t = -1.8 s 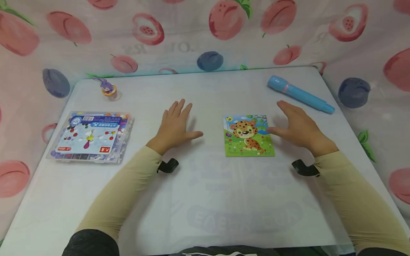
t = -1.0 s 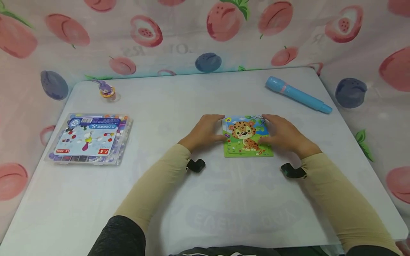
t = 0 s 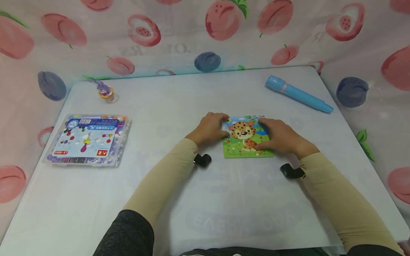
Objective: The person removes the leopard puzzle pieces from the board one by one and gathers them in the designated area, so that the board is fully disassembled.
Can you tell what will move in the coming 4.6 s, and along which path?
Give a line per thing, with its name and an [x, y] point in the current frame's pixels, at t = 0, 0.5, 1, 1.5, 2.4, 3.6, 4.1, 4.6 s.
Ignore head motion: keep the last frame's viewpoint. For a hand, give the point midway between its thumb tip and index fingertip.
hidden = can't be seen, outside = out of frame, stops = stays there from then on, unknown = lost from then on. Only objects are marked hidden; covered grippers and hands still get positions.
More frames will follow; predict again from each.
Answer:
left hand: [230, 126] [231, 127] [232, 130] [234, 130] [237, 128] [239, 126] [240, 127] [229, 124]

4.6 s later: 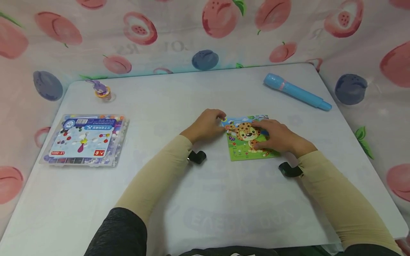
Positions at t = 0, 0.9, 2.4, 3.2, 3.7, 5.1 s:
puzzle piece with bee and leopard ear: [228, 124] [194, 124] [156, 125] [147, 123] hidden [146, 124]
left hand: [227, 122] [192, 123] [159, 124] [151, 122] [174, 121] [239, 128]

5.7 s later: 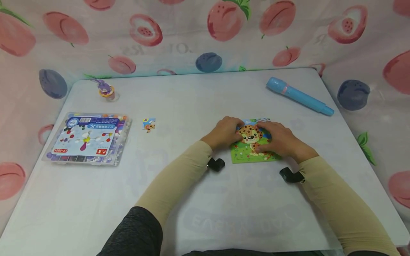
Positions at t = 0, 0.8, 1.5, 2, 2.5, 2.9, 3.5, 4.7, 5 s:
puzzle piece with leopard forehead: [250, 127] [250, 127] [251, 126] [252, 127] [251, 127] [251, 127] [250, 124] [226, 122] [212, 121]
left hand: [244, 131] [245, 130] [249, 127] [250, 126] [250, 127] [249, 126] [249, 124] [225, 122] [211, 120]

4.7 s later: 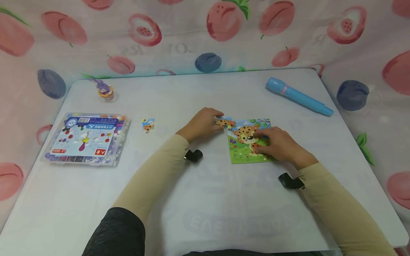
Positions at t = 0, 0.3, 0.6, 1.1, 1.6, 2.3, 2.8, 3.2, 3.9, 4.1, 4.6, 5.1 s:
puzzle piece with leopard forehead: [225, 122] [211, 121] [196, 121] [174, 121] [167, 122] stops
left hand: [224, 122] [211, 120] [195, 120] [173, 121] [167, 121] [168, 120] [189, 119] [216, 122] [245, 126] [249, 126] [259, 132] [262, 133]
right hand: [255, 143] [255, 143] [255, 143] [255, 143] [255, 143] [255, 142] [261, 138] [262, 138] [264, 140] stops

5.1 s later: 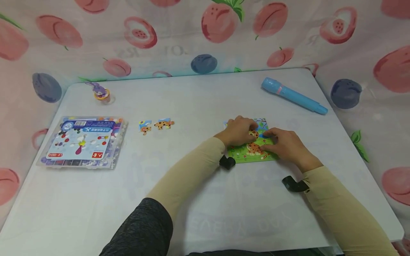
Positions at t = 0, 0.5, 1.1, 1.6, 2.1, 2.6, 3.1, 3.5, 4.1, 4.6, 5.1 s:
blue and green corner puzzle piece: [261, 126] [261, 126] [261, 126] [261, 125] [261, 125] [261, 125] [259, 124] [256, 124] [236, 120] [207, 120] [188, 121]
left hand: [258, 132] [259, 132] [257, 129] [258, 124] [258, 123] [257, 123] [256, 122] [254, 122] [235, 118] [205, 117] [186, 120]

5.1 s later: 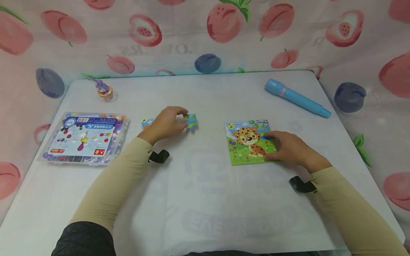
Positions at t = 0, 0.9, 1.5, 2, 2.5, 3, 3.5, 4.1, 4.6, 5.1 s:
puzzle piece with purple flower: [235, 142] [235, 142] [235, 142] [235, 142] [235, 142] [235, 142] [235, 142] [236, 136] [236, 135] [231, 133]
left hand: [188, 119] [189, 119] [190, 118] [205, 120] [232, 133] [239, 137] [239, 136] [239, 136] [239, 135] [233, 134]
right hand: [265, 146] [266, 147] [265, 143] [265, 138] stops

